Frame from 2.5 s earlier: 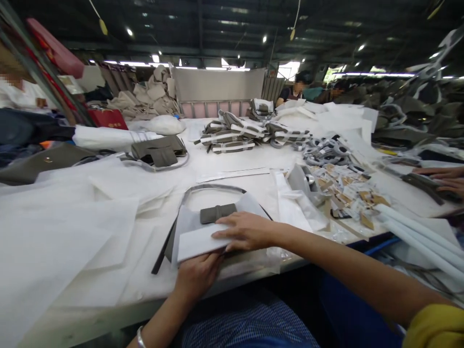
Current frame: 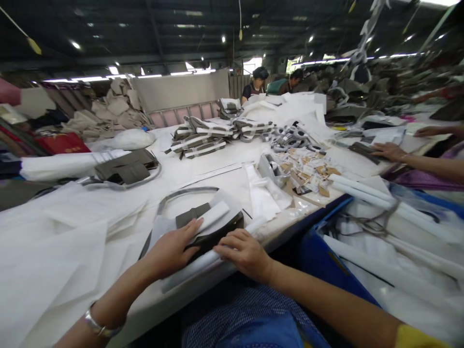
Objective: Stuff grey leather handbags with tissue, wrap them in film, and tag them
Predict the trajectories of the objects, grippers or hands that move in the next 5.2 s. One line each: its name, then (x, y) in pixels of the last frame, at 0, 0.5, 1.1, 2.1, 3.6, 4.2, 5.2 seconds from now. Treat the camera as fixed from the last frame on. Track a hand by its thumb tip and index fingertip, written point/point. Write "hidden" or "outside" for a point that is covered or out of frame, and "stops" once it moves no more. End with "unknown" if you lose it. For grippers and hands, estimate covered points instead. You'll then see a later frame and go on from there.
white foam pad: (199, 224) (196, 226) (195, 230) (178, 225) (191, 225) (193, 233) (194, 232)
white foam pad: (210, 257) (227, 231) hidden hidden hidden hidden hidden
thin white wrapping strip: hidden hidden hidden hidden (234, 216) (217, 199) (218, 201)
left hand: (195, 244)/(204, 220) (196, 249)/(202, 224) (202, 246)/(210, 227) (191, 243)/(188, 221) (195, 242)/(204, 223) (197, 249)/(209, 230) (218, 244)/(215, 226)
right hand: (222, 255)/(214, 249) (212, 254)/(201, 251) (229, 235)/(217, 232) (224, 243)/(216, 232) (235, 244)/(219, 238) (232, 233)/(216, 227) (207, 201)/(211, 193)

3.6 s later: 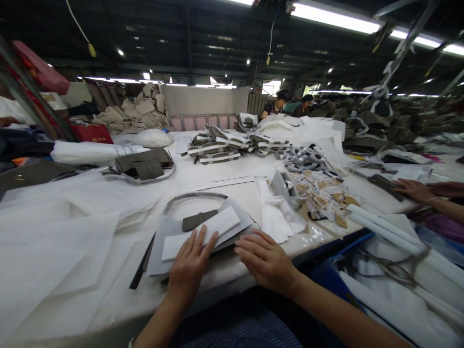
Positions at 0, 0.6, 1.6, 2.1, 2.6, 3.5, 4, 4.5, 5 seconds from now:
white foam pad: (202, 233) (202, 242) stops
thin white wrapping strip: (248, 232) (231, 211) (228, 212) (226, 204) (231, 219) (228, 218) (234, 223) stops
left hand: (203, 253)/(216, 234) (204, 260)/(219, 242) (226, 259)/(226, 239) (220, 259)/(227, 237) (217, 261)/(227, 237) (220, 259)/(232, 238) stops
right hand: (247, 263)/(232, 254) (242, 250)/(227, 241) (217, 210)/(222, 203) (220, 204)/(220, 202) (236, 221)/(222, 220) (226, 229)/(221, 219) (245, 244)/(235, 238) (247, 271)/(242, 263) (249, 262)/(241, 261)

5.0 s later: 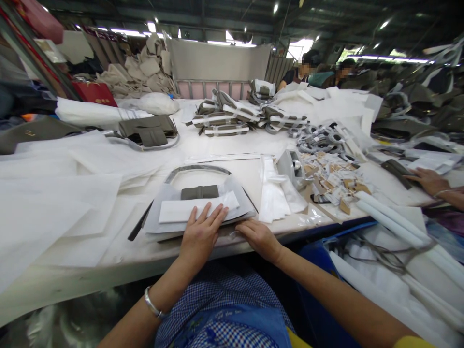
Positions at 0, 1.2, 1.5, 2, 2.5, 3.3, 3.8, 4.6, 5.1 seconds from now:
thin white wrapping strip: (231, 198) (237, 242) (233, 206) (230, 199) (235, 244) (230, 218) (229, 207) (233, 201) (232, 204)
right hand: (241, 231)/(234, 230) (241, 251)/(234, 251) (246, 213)/(233, 209) (235, 206)/(228, 209) (247, 245)/(236, 239) (235, 222)/(228, 223) (229, 213)/(231, 214) (230, 208)/(229, 206) (266, 184)/(264, 182)

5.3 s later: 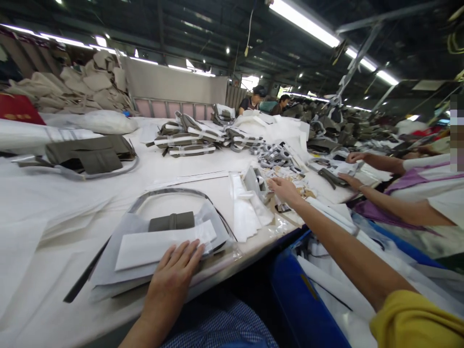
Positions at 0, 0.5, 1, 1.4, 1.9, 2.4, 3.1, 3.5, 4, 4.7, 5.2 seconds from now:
thin white wrapping strip: (204, 232) (205, 230) (206, 230) (205, 230) (206, 231) (204, 232) (198, 236) (197, 235) (197, 234) (190, 230) (193, 232)
piece of clear tape: hidden hidden (275, 193) (274, 214) (281, 212) (229, 257) (202, 255) (203, 254) (204, 256) (194, 237) (194, 229)
left hand: (189, 265)/(204, 246) (190, 265)/(205, 246) (190, 266)/(204, 246) (191, 266)/(205, 245) (192, 267)/(204, 246) (194, 263)/(204, 245) (195, 260)/(201, 248) (199, 260)/(199, 248) (199, 257)/(199, 246) (197, 256)/(199, 246) (196, 255)/(198, 243)
right hand: (268, 182)/(266, 184) (264, 178)/(262, 181) (279, 185)/(278, 190) (273, 207)/(277, 211) (286, 216)/(284, 216) (228, 268)/(236, 262) (204, 257)/(210, 255) (204, 255)/(210, 253) (216, 257)/(217, 261) (199, 239)/(202, 238) (202, 238)/(195, 229)

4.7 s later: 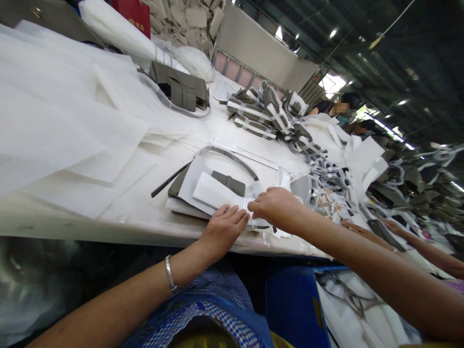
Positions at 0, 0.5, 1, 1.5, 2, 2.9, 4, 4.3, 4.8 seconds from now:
grey leather handbag: (223, 190) (222, 189) (229, 190) (231, 190) (234, 192) (236, 182) (230, 171) stops
white foam pad: (225, 197) (224, 197) (227, 198) (227, 200) (231, 200) (236, 187) (227, 173) stops
thin white wrapping strip: (250, 200) (252, 203) (259, 203) (251, 204) (257, 205) (257, 164) stops
thin white wrapping strip: hidden hidden hidden hidden hidden hidden (284, 214) (290, 205) (248, 229)
left hand: (245, 224)/(250, 217) (244, 223)/(250, 215) (247, 224)/(251, 216) (247, 226)/(253, 215) (246, 227)/(256, 216) (216, 210)/(229, 193) (206, 199)/(215, 181) stops
right hand: (254, 213)/(256, 213) (249, 211)/(245, 201) (251, 183)/(251, 177) (246, 206)/(245, 180) (261, 196)/(257, 187) (241, 218)/(244, 212) (279, 209)/(278, 210) (283, 207)/(278, 206) (233, 230)/(244, 207)

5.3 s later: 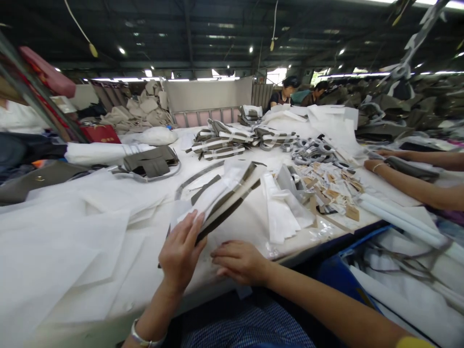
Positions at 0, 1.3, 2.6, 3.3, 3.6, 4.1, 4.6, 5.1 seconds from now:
grey leather handbag: (212, 196) (234, 234) (239, 230) (237, 233) (237, 232) (240, 221) stops
white foam pad: (214, 195) (244, 238) (247, 236) (246, 235) (247, 237) (244, 227) stops
thin white wrapping strip: (238, 263) (206, 213) (222, 249) (224, 238) (224, 241) (220, 225) stops
left hand: (203, 232)/(202, 214) (239, 271)/(248, 254) (236, 274)/(234, 260) (237, 274)/(235, 256) (235, 274)/(236, 256) (229, 255)/(228, 236) (226, 257)/(228, 236) (219, 258)/(228, 237)
right hand: (219, 273)/(209, 264) (201, 214)/(201, 215) (241, 258)/(232, 263) (219, 234)/(214, 231) (228, 242)/(218, 236) (242, 271)/(229, 266) (231, 276)/(228, 270) (227, 267)/(231, 270)

